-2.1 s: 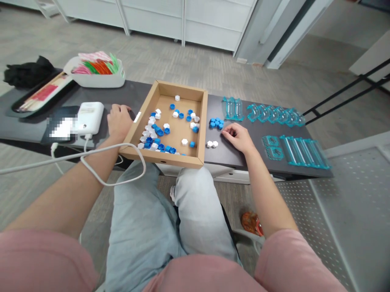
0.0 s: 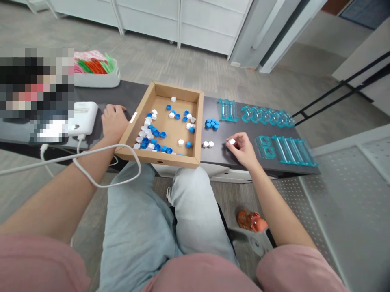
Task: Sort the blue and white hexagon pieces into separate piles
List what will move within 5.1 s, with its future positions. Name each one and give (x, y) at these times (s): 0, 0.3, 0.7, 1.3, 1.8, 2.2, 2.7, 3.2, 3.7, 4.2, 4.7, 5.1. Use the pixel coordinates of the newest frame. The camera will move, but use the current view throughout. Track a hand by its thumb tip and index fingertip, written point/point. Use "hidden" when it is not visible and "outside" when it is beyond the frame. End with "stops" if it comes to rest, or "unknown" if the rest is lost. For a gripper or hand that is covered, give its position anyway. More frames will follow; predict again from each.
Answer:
white hexagon piece: hidden (228, 142) (222, 143) (215, 142) stops
blue hexagon piece: hidden hidden hidden hidden hidden hidden hidden hidden (187, 120) (224, 132) (218, 130) (213, 129)

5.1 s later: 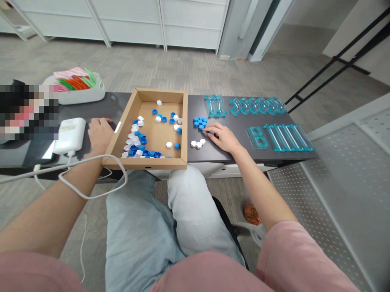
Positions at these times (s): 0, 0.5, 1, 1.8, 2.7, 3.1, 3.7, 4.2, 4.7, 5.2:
blue hexagon piece: hidden hidden hidden hidden (216, 125) (210, 124) stops
left hand: (109, 125)/(110, 122) (110, 125)/(111, 123) (111, 125)/(112, 122) (123, 126)/(117, 119) (113, 124)/(113, 121) (111, 124)/(114, 122) (113, 124)/(115, 122) (120, 124)/(116, 121) (127, 125)/(117, 117) (125, 126)/(116, 117)
right hand: (208, 135)/(202, 132) (207, 135)/(200, 129) (208, 135)/(204, 131) (151, 143)/(145, 142) (212, 128)/(218, 125) (213, 128)/(212, 127) (215, 126)/(214, 124) (203, 123)/(206, 122) (155, 153)/(150, 152) (156, 152)/(147, 143)

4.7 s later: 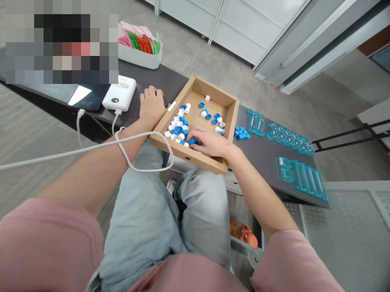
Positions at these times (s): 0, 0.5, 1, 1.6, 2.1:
heap of blue and white hexagon pieces: (179, 132) (179, 131) (178, 131) (183, 125) (186, 120)
right hand: (192, 145)/(186, 142) (192, 144)/(186, 132) (184, 137)/(173, 134) (177, 139)/(167, 138) (184, 147)/(174, 142)

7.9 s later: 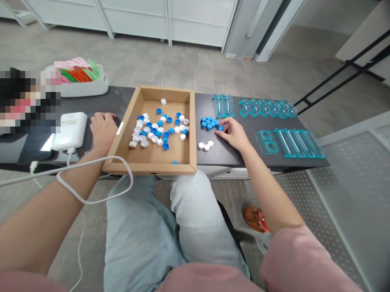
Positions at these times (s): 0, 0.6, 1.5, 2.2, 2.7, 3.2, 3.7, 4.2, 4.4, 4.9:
blue hexagon piece: (175, 162) (175, 162) (175, 162) (175, 162) (174, 156) (174, 149) (176, 142) (178, 137) stops
white hexagon piece: (183, 137) (183, 137) (183, 137) (183, 137) (183, 137) (183, 137) (183, 135) (182, 136) (183, 128) (203, 136)
left hand: (114, 121)/(114, 117) (113, 121)/(111, 118) (115, 123)/(118, 121) (177, 153)/(175, 147) (189, 178)/(182, 169) (186, 151)/(181, 155) (181, 138)/(183, 136) (182, 138)/(181, 135) (181, 130)/(183, 123) (205, 136)/(203, 135)
right hand: (214, 133)/(220, 127) (215, 129)/(220, 127) (215, 131)/(218, 128) (217, 128)/(220, 123) (218, 128)/(220, 123) stops

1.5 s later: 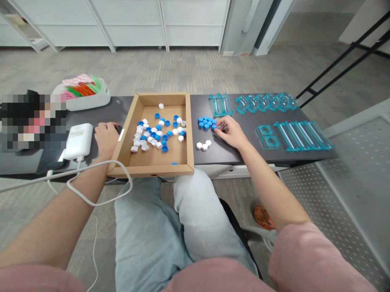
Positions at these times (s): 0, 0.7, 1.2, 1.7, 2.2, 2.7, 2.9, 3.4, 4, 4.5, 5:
blue hexagon piece: (174, 163) (174, 163) (173, 157) (172, 151) (174, 144) (176, 138) stops
white hexagon piece: (181, 139) (181, 139) (181, 139) (181, 139) (182, 136) (181, 138) (180, 130) (201, 136) (196, 139) (198, 139) hidden
small cluster of white hexagon pieces: (202, 146) (202, 146) (202, 146) (202, 146) (202, 146) (202, 146) (202, 146) (202, 146) (202, 146) (203, 145) (214, 144)
left hand: (117, 131)/(120, 129) (173, 154)/(173, 148) (189, 178)/(182, 169) (184, 152)/(180, 156) (179, 140)/(181, 137) (180, 140)/(180, 137) (178, 132)/(180, 125) (202, 136)/(201, 135) (159, 120)/(158, 111) (118, 127)/(117, 121) (125, 131)/(123, 125)
right hand: (213, 130)/(216, 127) (214, 127)/(217, 122) (215, 127)/(217, 122) (214, 127)/(216, 122) (214, 126)/(216, 123) (214, 125)/(216, 122) (214, 124)/(216, 122) (215, 124)/(216, 122) (214, 124)/(215, 125) (198, 149)/(195, 139) (209, 145)/(206, 146)

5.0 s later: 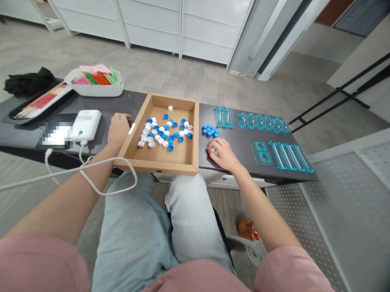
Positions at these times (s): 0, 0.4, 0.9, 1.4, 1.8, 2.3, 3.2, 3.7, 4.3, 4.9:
blue hexagon piece: (180, 140) (180, 140) (182, 139) (225, 124) (223, 134) (219, 134) hidden hidden (219, 134) (219, 134)
blue hexagon piece: (171, 148) (171, 148) (171, 148) (171, 148) (171, 148) (171, 148) (171, 148) (179, 138) (229, 129) (222, 133)
right hand: (209, 152)/(207, 152) (205, 143)/(205, 141) (181, 140)/(179, 140) (221, 125)/(226, 124) (219, 136)/(226, 131) (213, 137)/(219, 129) (187, 142)/(187, 140) (177, 144)/(180, 138) (226, 130)/(234, 130) (222, 134)/(225, 132)

